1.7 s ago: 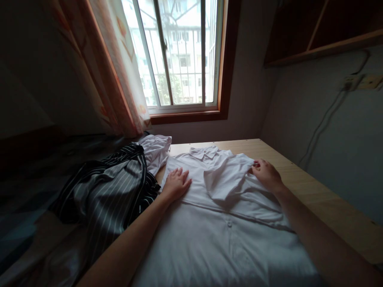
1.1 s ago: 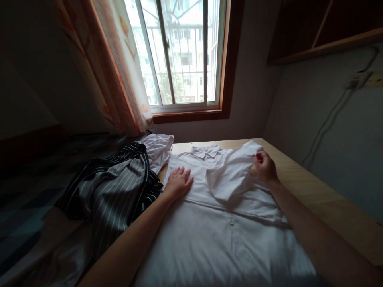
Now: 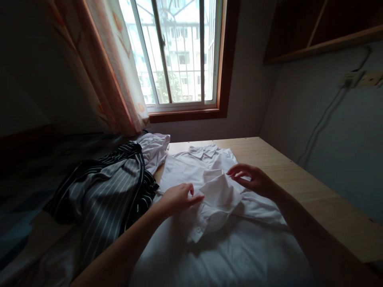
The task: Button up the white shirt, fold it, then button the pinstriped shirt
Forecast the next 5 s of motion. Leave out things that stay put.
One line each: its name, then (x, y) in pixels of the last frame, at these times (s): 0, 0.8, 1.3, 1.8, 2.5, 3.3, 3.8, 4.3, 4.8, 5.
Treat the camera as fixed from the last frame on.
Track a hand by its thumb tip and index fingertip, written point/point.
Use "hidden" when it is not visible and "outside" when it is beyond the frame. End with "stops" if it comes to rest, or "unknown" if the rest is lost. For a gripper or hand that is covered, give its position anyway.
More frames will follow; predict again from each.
left hand: (204, 197)/(193, 198) (167, 198)/(156, 203) (166, 210)/(158, 209) (174, 209)/(165, 210) (181, 210)/(170, 214) (179, 211)/(170, 213) (179, 210)/(170, 211) (185, 207)/(175, 207) (195, 189)/(188, 195) (189, 190)/(185, 190)
right hand: (235, 182)/(229, 176) (250, 180)/(239, 170) (263, 173)/(254, 166) (266, 170)/(262, 168) (225, 166)/(223, 162) (229, 153)/(234, 149) (227, 156)/(229, 150) (210, 175)/(217, 166) (212, 175)/(209, 171) (213, 176)/(206, 173)

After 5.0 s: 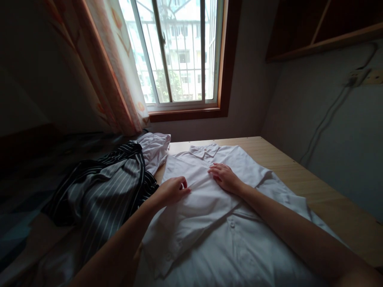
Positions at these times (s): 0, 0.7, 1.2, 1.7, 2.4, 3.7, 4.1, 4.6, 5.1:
left hand: (190, 190)/(185, 191) (181, 205)/(179, 200) (168, 220)/(175, 204) (204, 193)/(203, 194) (215, 215)/(221, 198) (217, 231)/(227, 207) stops
right hand: (215, 176)/(207, 173) (207, 195)/(200, 181) (207, 195)/(201, 181) (209, 185)/(202, 180) (228, 165)/(231, 158) (216, 183)/(213, 173) (224, 162)/(227, 156) (229, 153)/(234, 149) (230, 152)/(235, 147)

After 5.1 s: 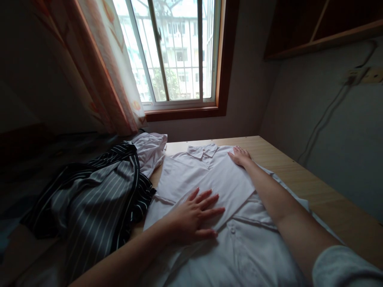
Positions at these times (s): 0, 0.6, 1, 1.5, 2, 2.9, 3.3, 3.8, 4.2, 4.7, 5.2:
left hand: (215, 239)/(226, 211) (217, 240)/(227, 211) (216, 237)/(226, 209) (216, 230)/(223, 206) unknown
right hand: (229, 152)/(234, 147) (212, 177)/(215, 168) (215, 178)/(214, 169) (233, 169)/(231, 162) (246, 165)/(246, 159) (214, 183)/(213, 173) (214, 184)/(213, 173) unknown

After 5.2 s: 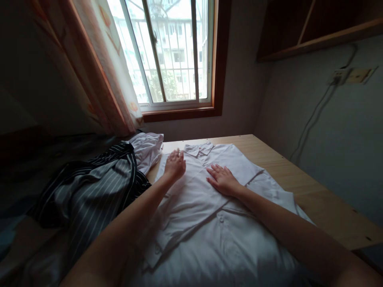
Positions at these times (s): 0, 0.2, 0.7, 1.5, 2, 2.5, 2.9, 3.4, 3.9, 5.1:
left hand: (183, 162)/(182, 152) (202, 188)/(202, 176) (210, 214)/(212, 193) (208, 211)/(211, 195) (207, 211)/(211, 195) (207, 211)/(211, 195) (207, 211)/(211, 195) (207, 212)/(211, 196) (207, 212)/(211, 195) (201, 200)/(201, 182)
right hand: (207, 179)/(207, 169) (207, 179)/(207, 170) (214, 175)/(212, 168) (213, 171)/(212, 164) (223, 161)/(224, 154) (227, 155)/(230, 150) (229, 153)/(232, 149) (232, 150)/(235, 147) (232, 149)/(235, 146) (231, 142)/(232, 143)

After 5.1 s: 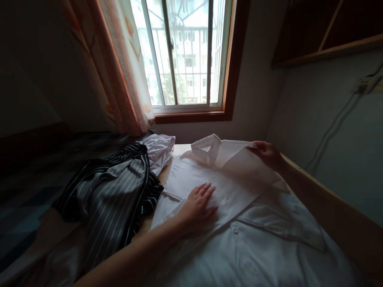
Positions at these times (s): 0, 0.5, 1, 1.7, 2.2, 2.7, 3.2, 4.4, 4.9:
white button-up shirt: (230, 214) (234, 225) (246, 231) (241, 238) (226, 201) (221, 191) (225, 191) (226, 197) (224, 197)
left hand: (213, 206)/(213, 187) (184, 162)/(188, 164) (173, 190)/(178, 185) (174, 235)/(196, 220) (187, 181)/(195, 175) (185, 175)/(191, 169) (179, 159)/(190, 154) (173, 223)/(189, 218) (196, 167)/(200, 163)
right hand: (248, 148)/(247, 149) (278, 172)/(270, 169) (330, 177)/(317, 177) (303, 230)/(283, 210) (262, 178)/(254, 174) (260, 179)/(249, 172) (274, 159)/(267, 156) (299, 222)/(282, 208) (262, 158)/(263, 158)

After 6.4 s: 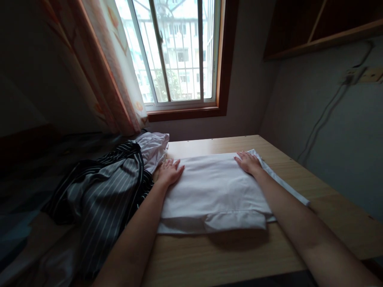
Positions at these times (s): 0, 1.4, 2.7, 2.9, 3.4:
white button-up shirt: (220, 191) (221, 190) (252, 166) (262, 161) (260, 163)
left hand: (184, 166)/(179, 160) (206, 194)/(203, 181) (199, 186)/(202, 176) stops
right hand: (235, 158)/(237, 153) (213, 189)/(209, 179) (264, 169)/(266, 163) (266, 161)/(273, 160) (257, 171)/(254, 164)

